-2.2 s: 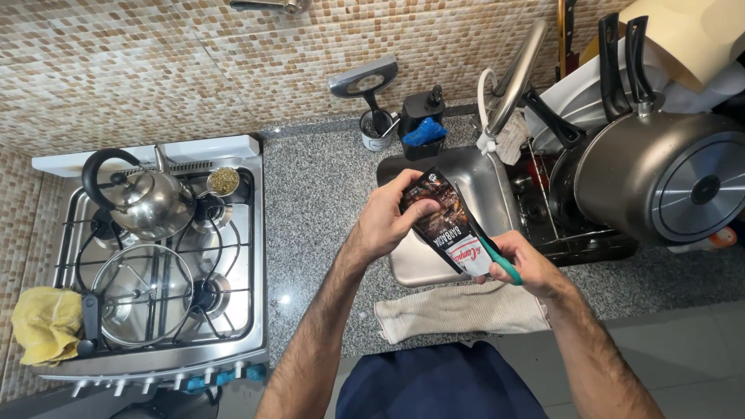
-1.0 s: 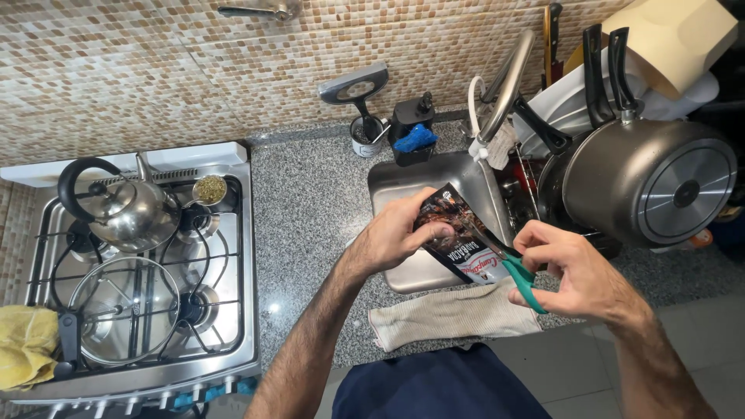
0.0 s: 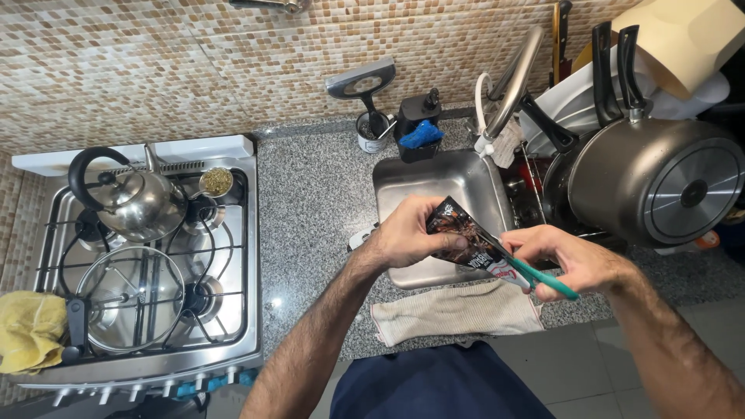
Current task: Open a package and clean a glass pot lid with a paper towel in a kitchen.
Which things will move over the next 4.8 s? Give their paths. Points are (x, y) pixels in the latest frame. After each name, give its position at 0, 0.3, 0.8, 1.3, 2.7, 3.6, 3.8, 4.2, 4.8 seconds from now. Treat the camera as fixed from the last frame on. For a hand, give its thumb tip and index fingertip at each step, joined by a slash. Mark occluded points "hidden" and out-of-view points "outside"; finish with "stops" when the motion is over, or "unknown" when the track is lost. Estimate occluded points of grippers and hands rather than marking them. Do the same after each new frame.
black barbecue sauce pouch: (471, 242) (474, 241) (482, 244) (471, 243) (479, 261) (374, 279) (373, 289) (397, 284) (403, 281)
green-handled scissors: (518, 264) (514, 260) (515, 261) (502, 265) (487, 253) (384, 239) (365, 247) (388, 245) (385, 247)
left hand: (463, 245)/(464, 233) (469, 242)/(467, 230) (485, 248)/(489, 244) (475, 248)/(475, 239) (479, 260)/(476, 250) (362, 282)/(361, 268) (356, 297)/(353, 281) (393, 283)/(389, 272) (392, 281)/(395, 268)
right hand: (540, 303)/(532, 287) (536, 301)/(510, 285) (552, 300)/(505, 284) (503, 301)/(492, 290) (509, 291)/(498, 286) (392, 265)/(402, 258) (386, 272)/(388, 258) (397, 274)/(401, 236) (397, 281)/(388, 246)

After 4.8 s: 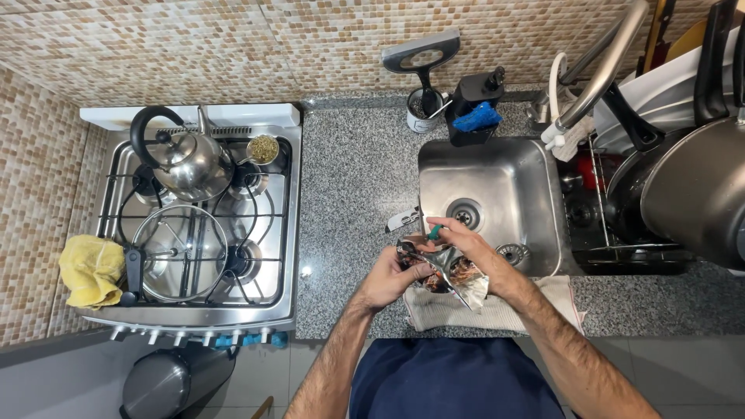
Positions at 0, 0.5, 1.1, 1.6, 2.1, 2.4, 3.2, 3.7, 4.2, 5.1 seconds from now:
black barbecue sauce pouch: (442, 271) (402, 268) (431, 248) (492, 217) (489, 222) (493, 226) (488, 228) (480, 199) (484, 223) (494, 214)
green-handled scissors: (430, 234) (388, 218) (365, 232) stops
left hand: (431, 269)/(435, 256) (389, 265)/(388, 244) (427, 247)/(427, 233) (492, 212)/(481, 208) (476, 190)/(462, 200) (476, 190)/(463, 202) (479, 194)/(473, 195) (452, 151)/(444, 162) (490, 170)/(475, 180) (490, 170)/(473, 179)
right hand: (437, 271)/(432, 233) (405, 225)/(405, 224) (441, 236)/(436, 229) (510, 204)/(512, 199) (512, 198)/(521, 210) (522, 211)/(532, 224) (505, 209)/(513, 220) (520, 207)/(519, 231) (493, 187)/(500, 172) (509, 218)/(509, 209)

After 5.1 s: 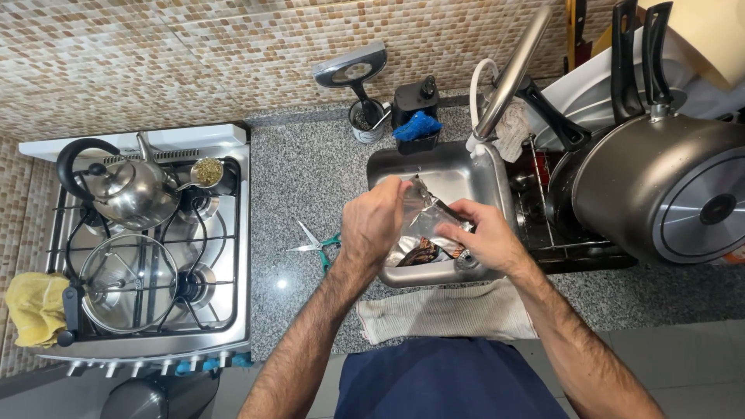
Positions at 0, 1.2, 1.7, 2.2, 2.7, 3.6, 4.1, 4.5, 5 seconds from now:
black barbecue sauce pouch: (424, 227) (511, 257) (619, 283) (601, 264) (607, 265) (590, 273) stops
cut-off strip of pouch: hidden (362, 231) (362, 231) (362, 231) (362, 231) (362, 231) (362, 231) (367, 230) (383, 207)
left hand: (409, 186)/(395, 196) (461, 268)/(472, 257) (569, 297)/(577, 291) (560, 260)/(566, 255) (584, 260)/(590, 251) (535, 268)/(540, 260) (352, 272)/(348, 264) (363, 245)/(357, 227) (374, 212)/(371, 187)
right hand: (441, 230)/(443, 219) (545, 266)/(551, 254) (661, 279)/(665, 258) (643, 259)/(649, 256) (635, 257)/(636, 248) (652, 271)/(658, 260) (696, 307)/(701, 307) (506, 314)/(512, 305) (488, 328)/(488, 314)

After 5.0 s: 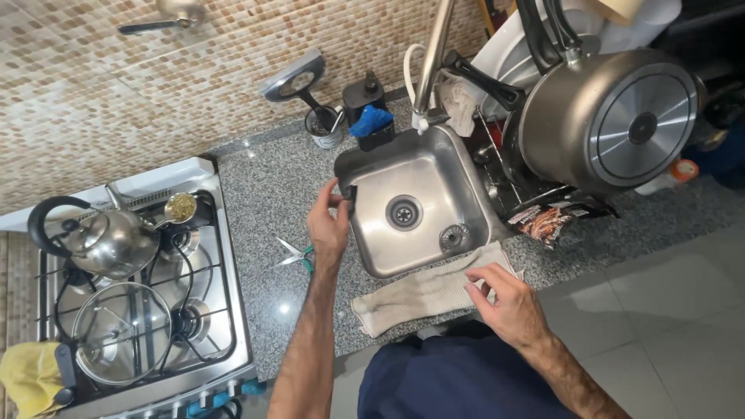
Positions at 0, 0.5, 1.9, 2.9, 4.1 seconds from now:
green-handled scissors: (300, 256) (300, 256) (408, 293) (417, 299) (388, 291)
cut-off strip of pouch: (352, 198) (475, 188) (490, 257) (453, 317) (425, 324)
off-white dish cloth: (428, 292) (428, 292) (428, 292) (428, 293) (412, 293)
left hand: (343, 203)/(336, 181) (391, 235)/(388, 219) (391, 295)/(391, 287) (405, 296)/(402, 294) (390, 320)/(392, 296)
right hand: (468, 285)/(466, 272) (445, 207)/(440, 208) (493, 270)/(501, 255) (460, 306)/(454, 293) (436, 308)/(425, 297)

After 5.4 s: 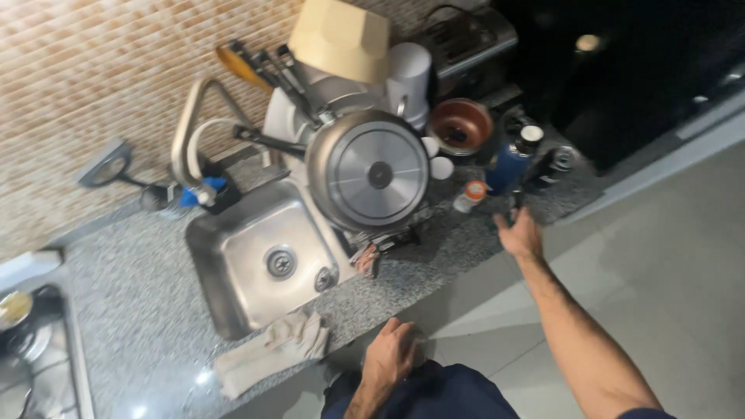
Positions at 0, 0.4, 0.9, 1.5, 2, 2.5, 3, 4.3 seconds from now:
cut-off strip of pouch: (516, 205) (389, 334) (268, 375) outside (171, 371) (165, 333) (218, 271) (176, 322)
off-white dish cloth: (274, 353) (269, 357) (228, 392) outside (118, 377) (83, 337) (162, 260) (69, 311)
left hand: (416, 350)/(411, 329) (314, 356)/(284, 337) outside/(233, 412) outside (104, 386)/(79, 366) (140, 324)/(68, 332) (182, 273)/(180, 261) outside
right hand: (495, 216)/(514, 214) (379, 348)/(392, 329) (260, 389)/(248, 359) (217, 414)/(199, 414) (184, 358)/(170, 355) (170, 346)/(162, 323) (206, 282)/(219, 287) (178, 331)/(189, 334)

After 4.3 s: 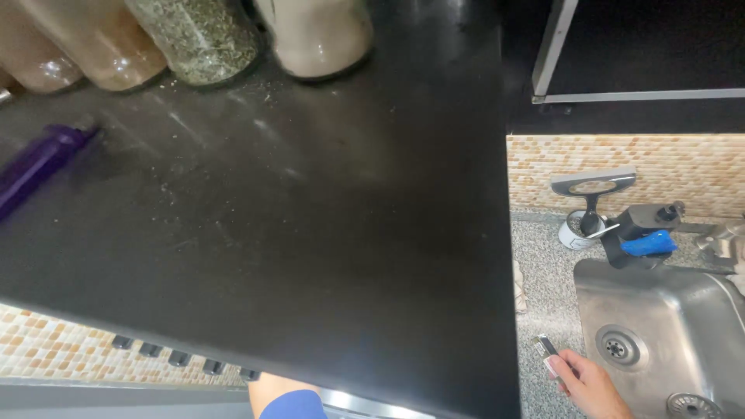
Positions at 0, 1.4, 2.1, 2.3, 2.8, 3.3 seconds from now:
cut-off strip of pouch: (548, 350) (523, 321) (561, 326) (573, 328) stops
glass pot lid with crank: hidden (408, 312) (626, 337) (641, 349) (564, 356) (504, 378)
left hand: (346, 215)/(325, 210) (377, 334)/(366, 322) (560, 364)/(557, 341) (563, 353)/(564, 335) (572, 368)/(553, 321) (471, 379)/(470, 364)
right hand: (552, 361)/(552, 369) (516, 332)/(525, 312) (656, 310)/(582, 293) (656, 316)/(598, 300) (634, 363)/(605, 348) (562, 361)/(551, 346)

